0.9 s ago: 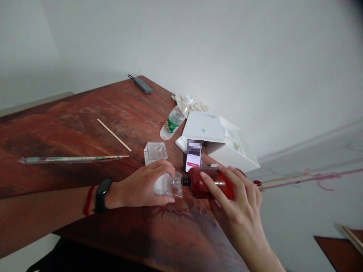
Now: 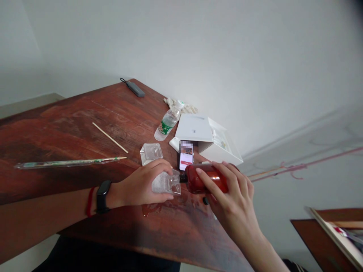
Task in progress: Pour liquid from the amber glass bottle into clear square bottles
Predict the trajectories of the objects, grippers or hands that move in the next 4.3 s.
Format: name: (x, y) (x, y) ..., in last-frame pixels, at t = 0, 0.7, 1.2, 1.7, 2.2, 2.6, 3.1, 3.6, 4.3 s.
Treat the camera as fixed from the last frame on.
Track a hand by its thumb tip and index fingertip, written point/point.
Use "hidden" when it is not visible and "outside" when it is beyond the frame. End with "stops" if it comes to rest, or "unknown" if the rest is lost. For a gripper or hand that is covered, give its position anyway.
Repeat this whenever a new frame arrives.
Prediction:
amber bottle: (208, 178) (211, 180) (210, 181) (212, 185) (211, 185) (206, 186) (197, 183) (196, 169) (180, 171)
clear square glass bottle: (166, 183) (167, 184) (168, 185) (169, 189) (169, 191) (168, 188) (168, 186) (169, 188) (176, 205)
left hand: (170, 197)/(173, 177) (172, 198)/(173, 178) (170, 196)/(173, 176) (171, 202)/(172, 180) (172, 201)/(172, 180) (171, 197)/(171, 178) (170, 194)/(171, 175) (171, 198)/(172, 178) (171, 228)/(177, 196)
right hand: (209, 187)/(200, 170) (211, 188)/(200, 170) (209, 189)/(197, 171) (211, 194)/(196, 175) (208, 195)/(198, 173) (209, 193)/(199, 173) (196, 193)/(198, 171) (189, 172)/(197, 158) (171, 182)/(181, 160)

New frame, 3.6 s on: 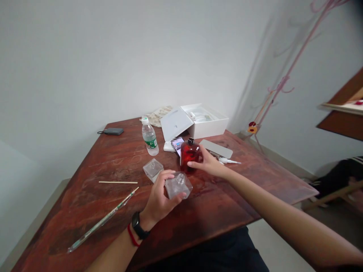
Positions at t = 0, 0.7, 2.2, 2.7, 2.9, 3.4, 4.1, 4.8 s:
amber bottle: (190, 156) (182, 167) (176, 162) stops
clear square glass bottle: (178, 187) (187, 195) (180, 186) (181, 187) (181, 188) (183, 192) (181, 189) (179, 185)
left hand: (184, 193)/(175, 178) (193, 213)/(185, 188) (186, 198)/(175, 178) (189, 203)/(179, 180) (190, 205)/(180, 181) (192, 211)/(183, 184) (189, 207)/(179, 180) (185, 201)/(175, 177)
right hand: (186, 163)/(188, 148) (180, 180)/(178, 158) (185, 173)/(188, 170) (188, 164)/(193, 179) (188, 165)/(194, 181) (185, 170)/(201, 180) (184, 171)/(201, 179) (193, 188)/(183, 180)

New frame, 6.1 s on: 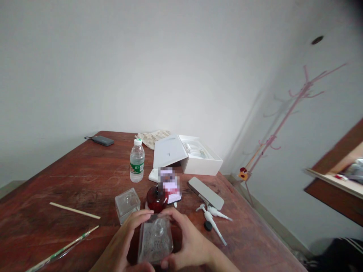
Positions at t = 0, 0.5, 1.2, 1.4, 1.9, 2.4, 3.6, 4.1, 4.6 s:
clear square glass bottle: (155, 240) (156, 234) (153, 236) (154, 238) (153, 238) (155, 237) (196, 188) stops
left hand: outside/(147, 217) (140, 253)/(146, 215) (133, 241)/(146, 212) (133, 239)/(145, 212) (134, 235)/(148, 214) (136, 238)/(147, 210) (153, 253)/(146, 267) (149, 251)/(146, 263) (149, 254)/(142, 268)
right hand: outside/(156, 222) outside/(156, 217) outside/(154, 218) outside/(155, 217) (158, 271)/(155, 217) (161, 269)/(156, 217) (207, 187)/(193, 180) (211, 184)/(196, 178) (210, 184)/(195, 178)

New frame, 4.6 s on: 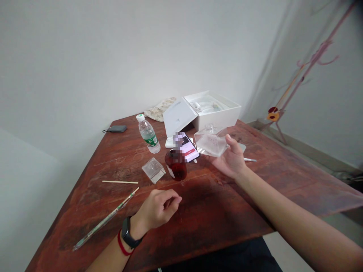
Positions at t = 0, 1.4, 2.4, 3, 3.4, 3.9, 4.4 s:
clear square glass bottle: (211, 143) (208, 151) (206, 152) stops
left hand: (178, 198)/(177, 207) (165, 180)/(164, 180) (175, 192)/(164, 204) (176, 190)/(169, 200) (179, 194)/(174, 202) stops
right hand: (224, 135)/(207, 134) (219, 141)/(205, 136) (216, 142)/(203, 139) stops

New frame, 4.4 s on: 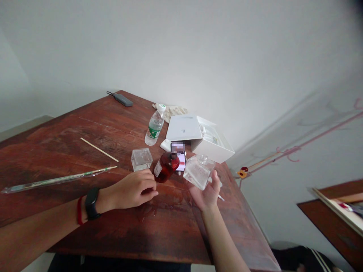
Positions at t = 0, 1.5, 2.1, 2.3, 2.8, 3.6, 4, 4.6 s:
amber bottle: (166, 167) (168, 168) (168, 169) (166, 170) (162, 172) (157, 175) stops
clear square glass bottle: (199, 172) (190, 182) (190, 183) (190, 183) (186, 185) (188, 186) (188, 184) (194, 174)
left hand: (157, 192)/(150, 197) (157, 187)/(161, 181) (156, 188)/(167, 171) (157, 188)/(166, 168) (158, 186)/(163, 163) (161, 190)/(160, 158) stops
right hand: (213, 169)/(202, 161) (203, 174)/(184, 168) (205, 175)/(182, 167) (205, 175)/(180, 166) (201, 176)/(177, 170) (200, 178)/(181, 174) (200, 177)/(182, 174) (209, 172)/(195, 164)

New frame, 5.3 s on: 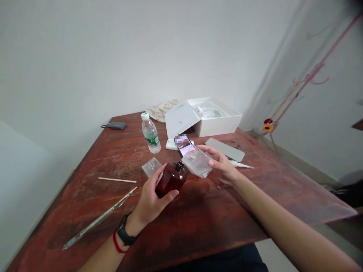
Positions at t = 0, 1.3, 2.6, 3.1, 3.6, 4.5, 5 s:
amber bottle: (171, 181) (173, 183) (173, 184) (175, 186) (174, 186) (176, 189) (176, 189)
left hand: (177, 189)/(167, 165) (179, 191)/(169, 167) (179, 198)/(167, 169) (181, 201)/(169, 171) (183, 201)/(171, 170) (185, 207)/(172, 172) (185, 208)/(172, 173)
right hand: (206, 162)/(197, 147) (205, 168)/(197, 147) (198, 172)/(183, 146) (198, 174)/(184, 145) (200, 177)/(185, 143) (202, 182)/(187, 139) (202, 183)/(187, 140)

